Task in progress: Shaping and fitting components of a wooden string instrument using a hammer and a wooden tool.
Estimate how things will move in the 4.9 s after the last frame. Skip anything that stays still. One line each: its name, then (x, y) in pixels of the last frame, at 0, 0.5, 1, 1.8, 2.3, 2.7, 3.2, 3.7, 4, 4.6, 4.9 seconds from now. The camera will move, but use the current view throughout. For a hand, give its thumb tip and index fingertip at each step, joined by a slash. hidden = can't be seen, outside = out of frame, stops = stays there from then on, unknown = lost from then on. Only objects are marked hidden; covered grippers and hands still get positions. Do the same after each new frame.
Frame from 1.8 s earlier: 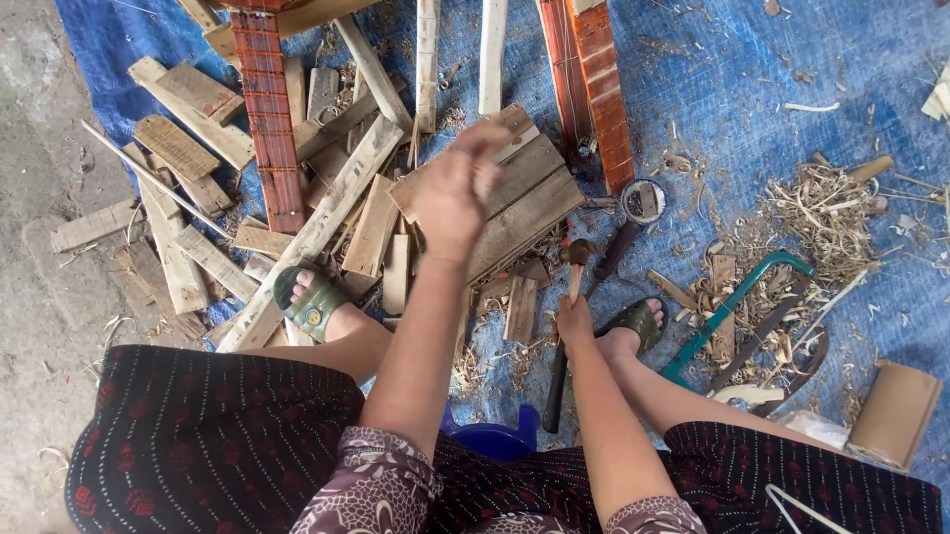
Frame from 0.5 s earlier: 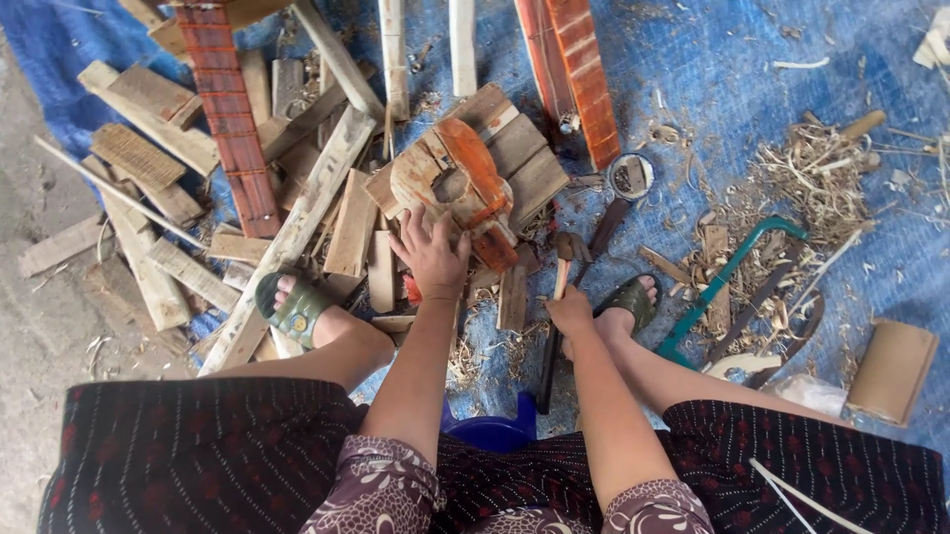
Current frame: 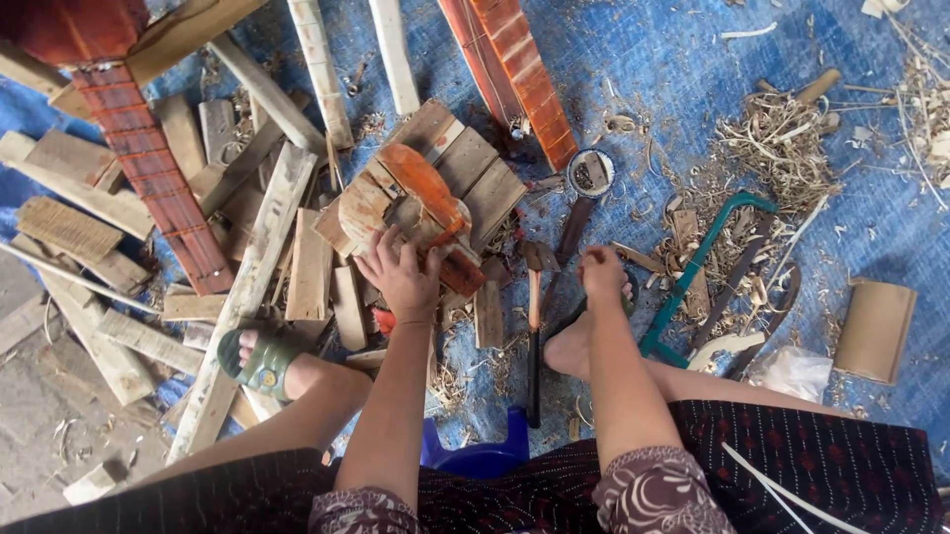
small guitar-shaped wooden body: (410, 220) (410, 213) (411, 211) (410, 211) (411, 215) (412, 218) (405, 217) (399, 219) (405, 222) (402, 203) (464, 191)
small orange wooden strip: hidden hidden hidden hidden hidden hidden hidden hidden (374, 215) (336, 207) hidden
left hand: (436, 248)/(418, 243) (433, 250)/(418, 242) (433, 250)/(418, 241) (437, 248)/(419, 241) (438, 251)/(424, 239) (398, 249)/(398, 243) (437, 263)/(423, 254) (449, 257)/(441, 259) (367, 239)/(361, 230) (339, 232)/(339, 221) (269, 372)/(301, 360)
right hand: (590, 257)/(586, 251) (577, 199)/(582, 180) (577, 194)/(580, 181) (568, 179)/(575, 176) (500, 223)/(490, 216) (493, 267)/(487, 275) (468, 285)/(468, 288) (455, 293)/(455, 300) (461, 291)/(465, 291) (454, 283)/(461, 267) (522, 249)/(504, 252)

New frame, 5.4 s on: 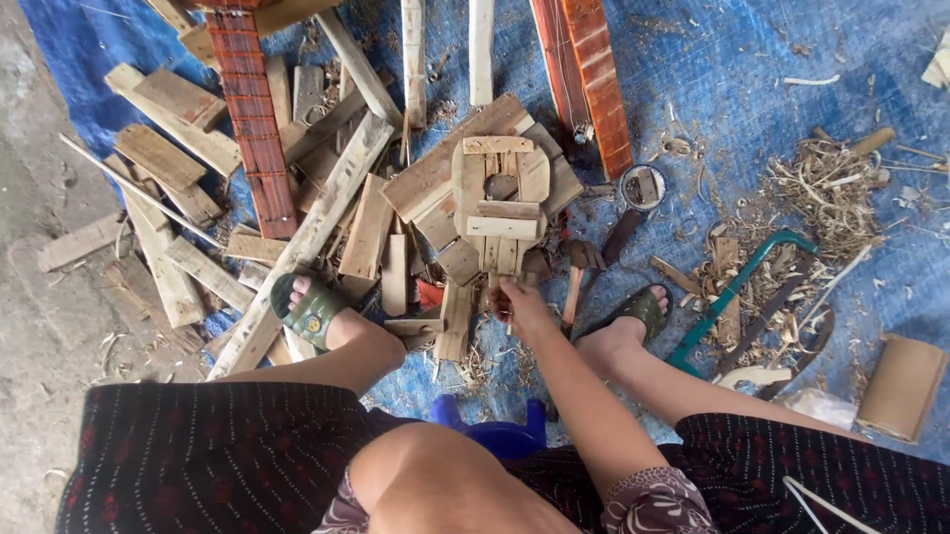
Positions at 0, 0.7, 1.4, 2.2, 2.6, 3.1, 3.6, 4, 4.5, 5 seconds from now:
small orange wooden strip: hidden hidden (516, 180) (507, 253) (509, 244) (505, 243) (509, 244) (505, 242) stops
left hand: (369, 296)/(390, 301) (303, 345)/(320, 353) (480, 162)/(483, 148) (490, 248)/(491, 245) (487, 246)/(472, 244) (483, 246)/(476, 254) (490, 243)/(477, 253) (489, 240)/(476, 250) stops
right hand: (502, 278)/(494, 289) (508, 277)/(507, 283) (569, 255)/(562, 252) (529, 250)/(530, 249) (534, 241)/(536, 238) (530, 243)/(532, 242) (539, 245)/(538, 243) (532, 244)/(534, 249) (535, 240)/(534, 243) (527, 249)/(526, 243)

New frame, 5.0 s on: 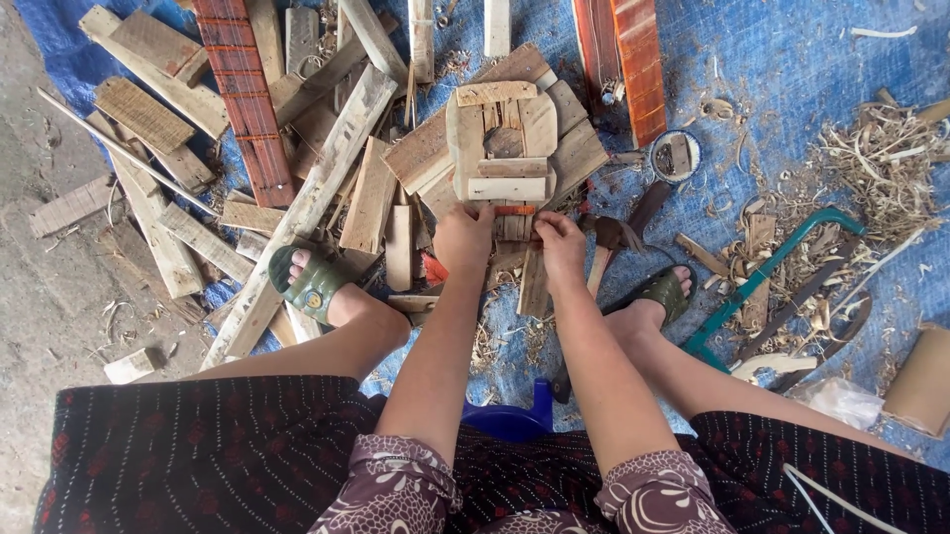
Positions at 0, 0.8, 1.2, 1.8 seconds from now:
right hand: (539, 223)/(538, 216) (533, 216)/(538, 206) (547, 217)/(549, 203) (559, 218)/(554, 208)

